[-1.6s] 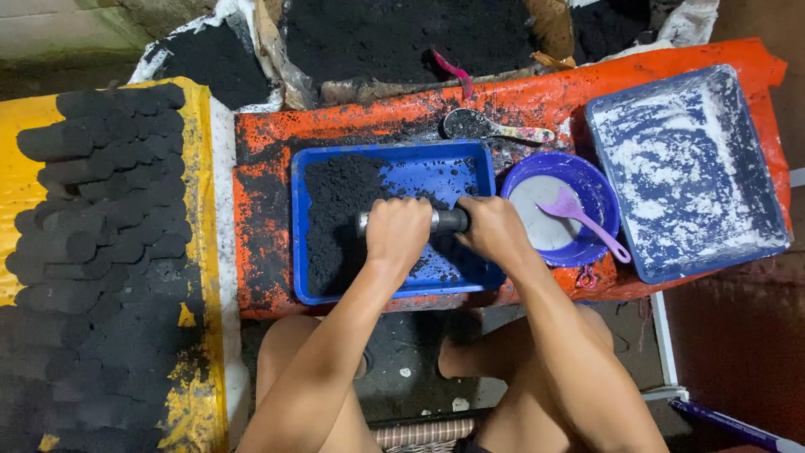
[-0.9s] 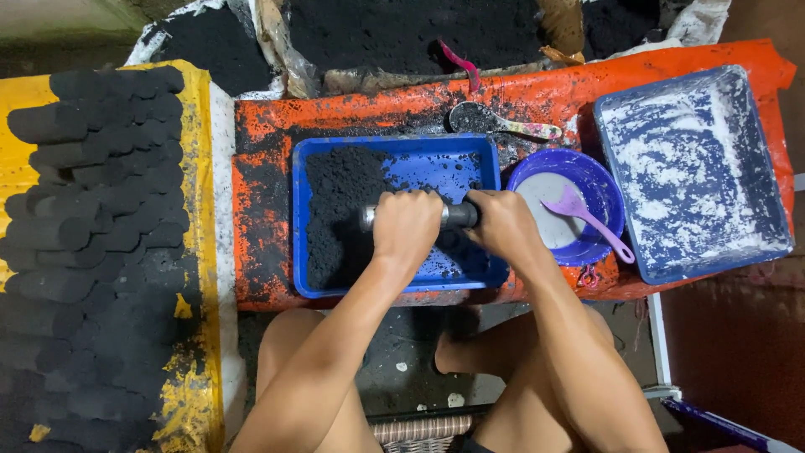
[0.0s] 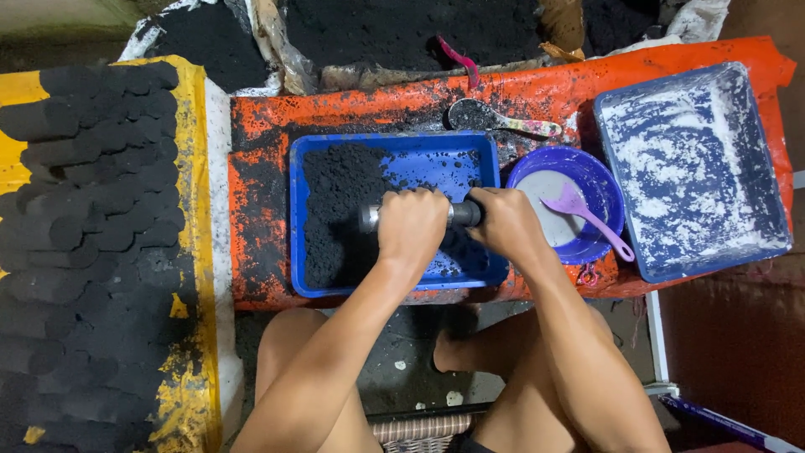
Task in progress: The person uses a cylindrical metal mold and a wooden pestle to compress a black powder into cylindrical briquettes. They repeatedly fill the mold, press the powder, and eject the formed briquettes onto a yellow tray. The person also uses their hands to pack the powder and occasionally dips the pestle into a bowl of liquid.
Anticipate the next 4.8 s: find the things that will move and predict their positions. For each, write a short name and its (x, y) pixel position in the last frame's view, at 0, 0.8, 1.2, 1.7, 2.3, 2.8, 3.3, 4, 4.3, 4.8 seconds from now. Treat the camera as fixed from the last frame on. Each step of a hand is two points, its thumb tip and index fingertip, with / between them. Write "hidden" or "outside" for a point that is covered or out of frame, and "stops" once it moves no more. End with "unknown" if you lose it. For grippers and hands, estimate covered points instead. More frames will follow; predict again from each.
cylindrical metal mold: (411, 216) (418, 215) (424, 215) (425, 214) (429, 213) (423, 210) (440, 184) (433, 175) (411, 202) (428, 229)
blackened wooden pestle: (464, 214) (468, 213) (468, 214) (468, 215) (461, 222) (458, 215) (474, 198) (454, 206) (428, 234) hidden
black cylindrical briquette: (365, 219) (370, 217) (369, 219) (371, 216) (376, 200) (367, 203) (393, 169) (409, 137) (395, 169) (427, 199)
left hand: (418, 202)/(425, 218) (421, 200)/(430, 224) (428, 204)/(437, 223) (430, 202)/(439, 222) (426, 210)/(432, 225) (424, 199)/(429, 215) (461, 196)/(471, 190) (457, 193)/(426, 168) (441, 180)/(433, 211) (473, 217)/(461, 225)
right hand: (472, 220)/(474, 210) (474, 224)/(475, 207) (467, 221)/(470, 216) (461, 221)/(471, 224) (435, 228)/(463, 234) (444, 215)/(460, 225) (474, 196)/(475, 214) (432, 221)/(445, 222) (403, 241)/(417, 247) (417, 244)/(434, 244)

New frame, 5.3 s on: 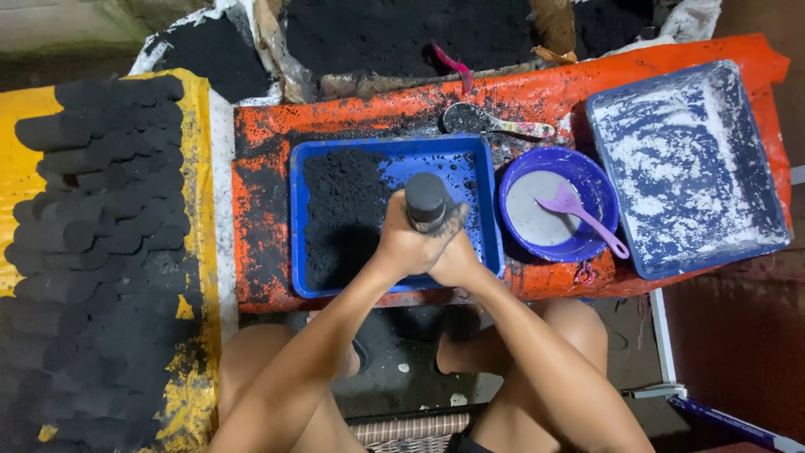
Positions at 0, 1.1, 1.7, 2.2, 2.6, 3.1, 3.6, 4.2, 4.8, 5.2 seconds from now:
cylindrical metal mold: (426, 221) (442, 249) (444, 246) (418, 210) (436, 221) (428, 231) (423, 213) (414, 213) stops
black cylindrical briquette: (425, 196) (449, 225) (451, 217) (394, 180) (422, 191) (426, 205) (442, 188) (428, 193) stops
left hand: (470, 205)/(453, 217) (467, 257)/(462, 249) (478, 270)/(472, 227) (460, 198)/(451, 203) (470, 221)/(466, 204) (465, 234)/(455, 227) (443, 224)/(430, 224) (434, 223)/(421, 228) (437, 217)/(419, 233) (437, 217)/(420, 235)
right hand: (400, 250)/(414, 246) (408, 283)/(414, 270) (408, 297)/(407, 281) (418, 255)/(429, 227) (427, 247)/(445, 251) (428, 272)/(425, 255) (442, 220)/(458, 168) (409, 213)/(424, 173) (406, 210)/(426, 184) (408, 208)/(428, 188)

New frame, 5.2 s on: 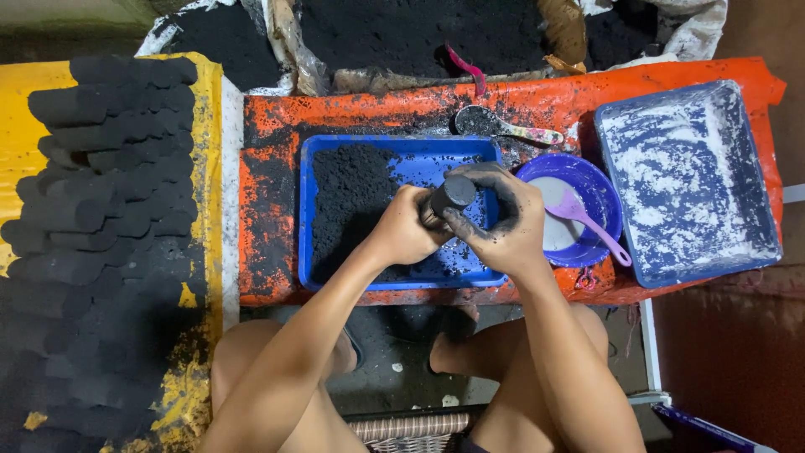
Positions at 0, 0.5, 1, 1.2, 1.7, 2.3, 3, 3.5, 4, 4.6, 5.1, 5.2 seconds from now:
left hand: (456, 216)/(438, 234) (457, 223)/(437, 234) (456, 226)/(437, 234) (458, 227)/(437, 235) (450, 227)/(435, 233) (455, 229)/(436, 235) (459, 229)/(431, 236) (460, 228)/(433, 237) (450, 231)/(430, 236) (457, 230)/(430, 237) stops

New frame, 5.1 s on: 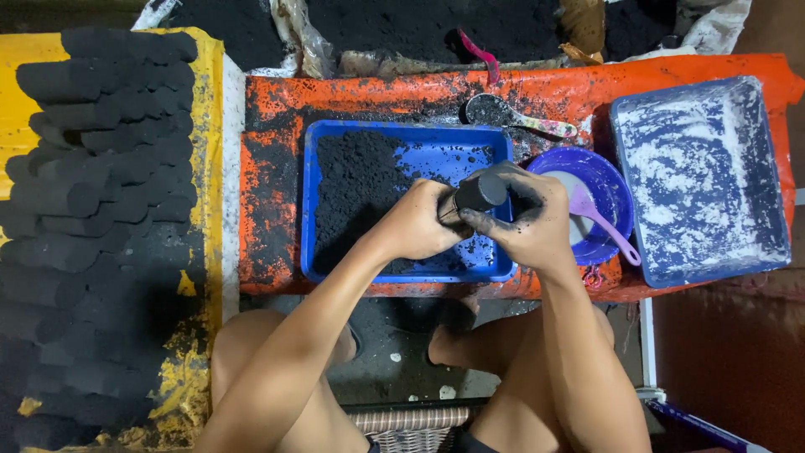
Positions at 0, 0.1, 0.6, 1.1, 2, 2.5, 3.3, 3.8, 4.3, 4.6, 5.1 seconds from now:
cylindrical metal mold: (450, 209) (451, 208) (455, 212) (444, 198) (450, 218) (436, 226) stops
black cylindrical briquette: (482, 194) (482, 193) (509, 178) (505, 173) (487, 191) (470, 202) (464, 200) (453, 234) (434, 321) (430, 335) (450, 289)
left hand: (473, 227)/(441, 234) (474, 226)/(442, 233) (474, 233)/(450, 235) (451, 213)/(443, 217) (453, 223)/(448, 165) (452, 219)/(464, 184) (455, 214)/(450, 178) (464, 251)/(433, 208) (447, 339)/(410, 306) (433, 352)/(409, 330) (428, 370)/(425, 345)
right hand: (457, 202)/(471, 198) (457, 205)/(473, 197) (489, 191)/(498, 191) (487, 181)/(497, 171) (465, 201)/(479, 200) (459, 217)/(475, 214) (459, 208)/(467, 192) (441, 243)/(450, 221) (421, 345)/(431, 310) (420, 364)/(428, 330) (448, 312)/(454, 276)

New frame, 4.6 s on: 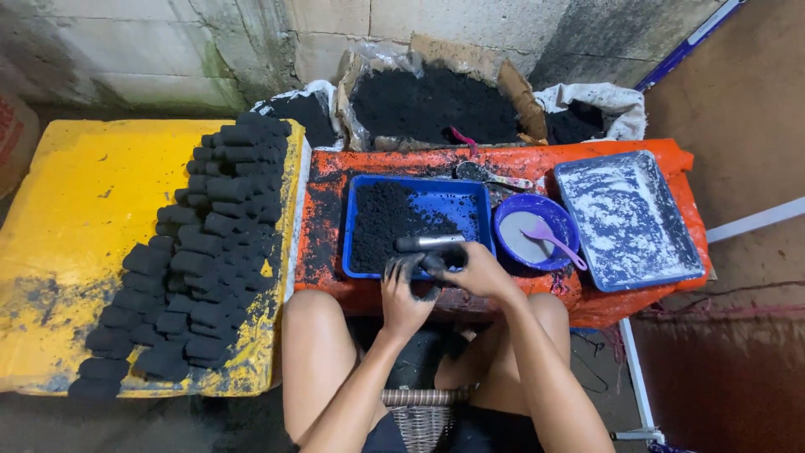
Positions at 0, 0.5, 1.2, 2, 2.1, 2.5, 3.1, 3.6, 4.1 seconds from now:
cylindrical metal mold: (440, 240) (440, 240) hidden hidden hidden hidden (418, 235) (423, 237) (428, 237)
black cylindrical briquette: (435, 262) (446, 242) (318, 188) (166, 159) (166, 172) (153, 203) (188, 298) (196, 306) (198, 310)
left hand: (438, 283)/(424, 258) (435, 332)/(432, 318) (432, 306)/(431, 299) (393, 227)/(392, 220) (395, 221)/(396, 214) (396, 213)/(398, 203) (399, 220)/(404, 216) (405, 220)/(408, 214) (408, 225)/(414, 221)
right hand: (430, 273)/(434, 260) (445, 252)/(448, 236) (312, 198)/(314, 182) (169, 176)/(177, 154) (165, 187)/(180, 167) (163, 214)/(168, 195) (192, 300)/(194, 275) (209, 307)/(198, 279) (225, 315)/(227, 284)

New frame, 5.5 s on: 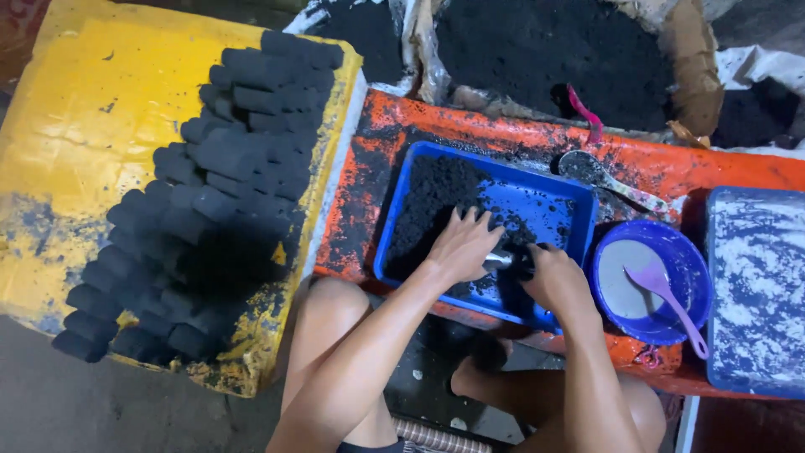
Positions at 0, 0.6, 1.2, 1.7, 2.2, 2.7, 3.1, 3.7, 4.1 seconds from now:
cylindrical metal mold: (496, 259) (524, 242) (515, 231) (514, 230) (558, 219) (563, 221) (553, 227) (570, 256) (586, 247)
blackened wooden pestle: hidden (486, 247) (475, 232) (476, 232) (480, 229) (488, 232) (481, 241) (500, 269) (511, 253)
left hand: (486, 266)/(502, 231) (480, 257)/(493, 228) (484, 240)/(489, 214) (491, 243)/(494, 213) (470, 239)/(478, 216) (479, 250)/(481, 234) (480, 265)/(472, 257) (489, 291)/(477, 289) (485, 264)/(498, 248)
right hand: (529, 280)/(525, 253) (542, 246)/(544, 233) (536, 233)/(560, 224) (542, 230)/(548, 233) (600, 215)/(585, 226) (600, 207)/(586, 215) (594, 208)/(582, 212) (620, 219)/(607, 234) (634, 209)/(625, 232)

